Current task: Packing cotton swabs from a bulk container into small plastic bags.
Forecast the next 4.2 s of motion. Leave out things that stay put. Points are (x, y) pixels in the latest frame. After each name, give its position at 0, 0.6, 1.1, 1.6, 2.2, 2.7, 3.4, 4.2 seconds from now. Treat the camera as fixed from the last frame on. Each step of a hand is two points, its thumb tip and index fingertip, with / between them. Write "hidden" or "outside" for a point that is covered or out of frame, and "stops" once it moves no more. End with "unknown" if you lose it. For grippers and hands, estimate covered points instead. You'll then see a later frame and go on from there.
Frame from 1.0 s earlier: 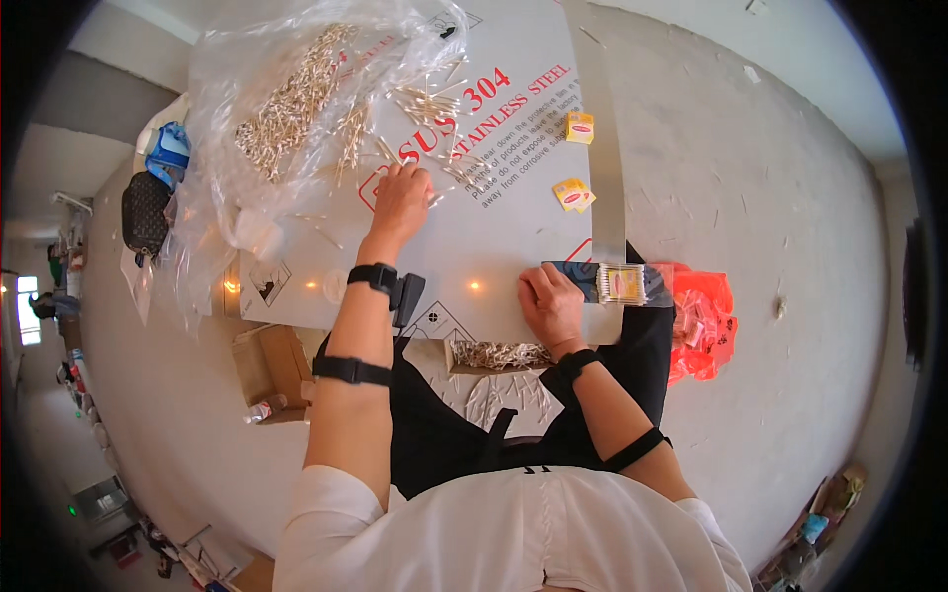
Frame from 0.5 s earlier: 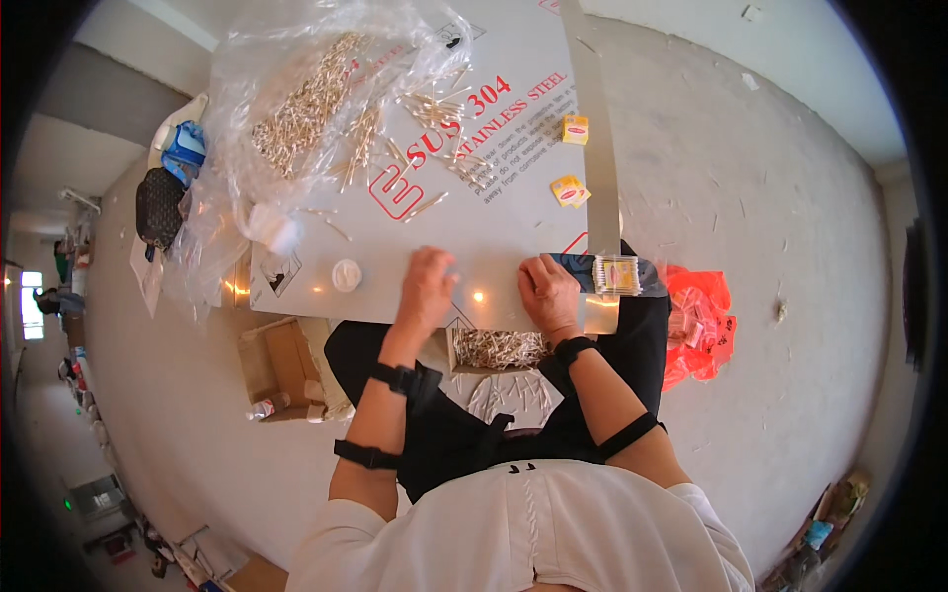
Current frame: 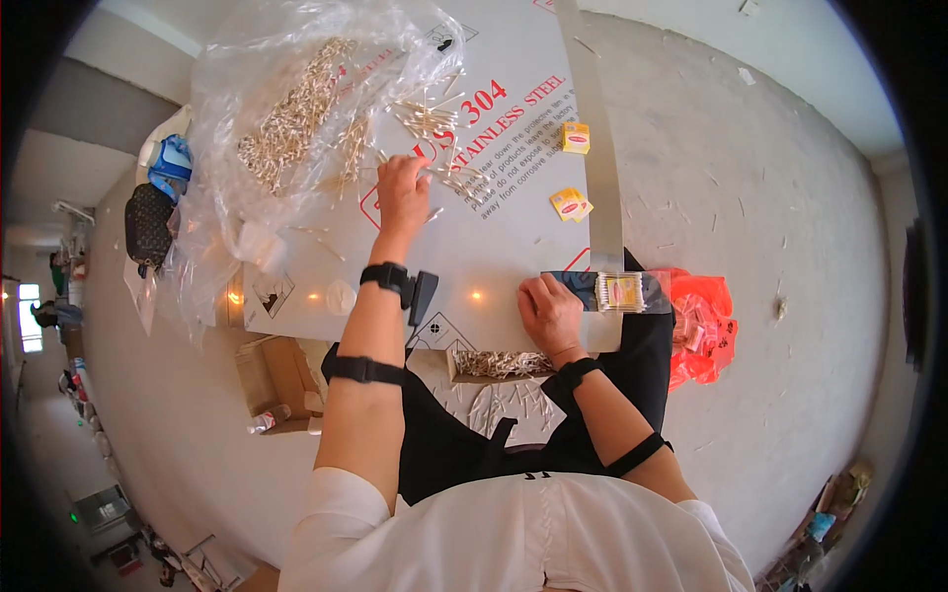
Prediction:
wooden cotton swab: hidden hidden (501, 297) (510, 306) (515, 303) (508, 317) (492, 293) (462, 230)
left hand: (432, 180)/(429, 164) (453, 226)/(452, 221) (452, 275)/(459, 279) (497, 298)/(496, 301) (485, 383)/(488, 376) (472, 365)/(470, 334) (483, 308)/(485, 301) (454, 241)/(450, 231)
right hand: (523, 291)/(529, 293) (539, 261)/(536, 255) (514, 309)/(507, 318) (523, 319)/(516, 325) (527, 317)/(520, 312) (531, 327)/(531, 318) (524, 318)/(524, 308) (497, 277)/(499, 270)

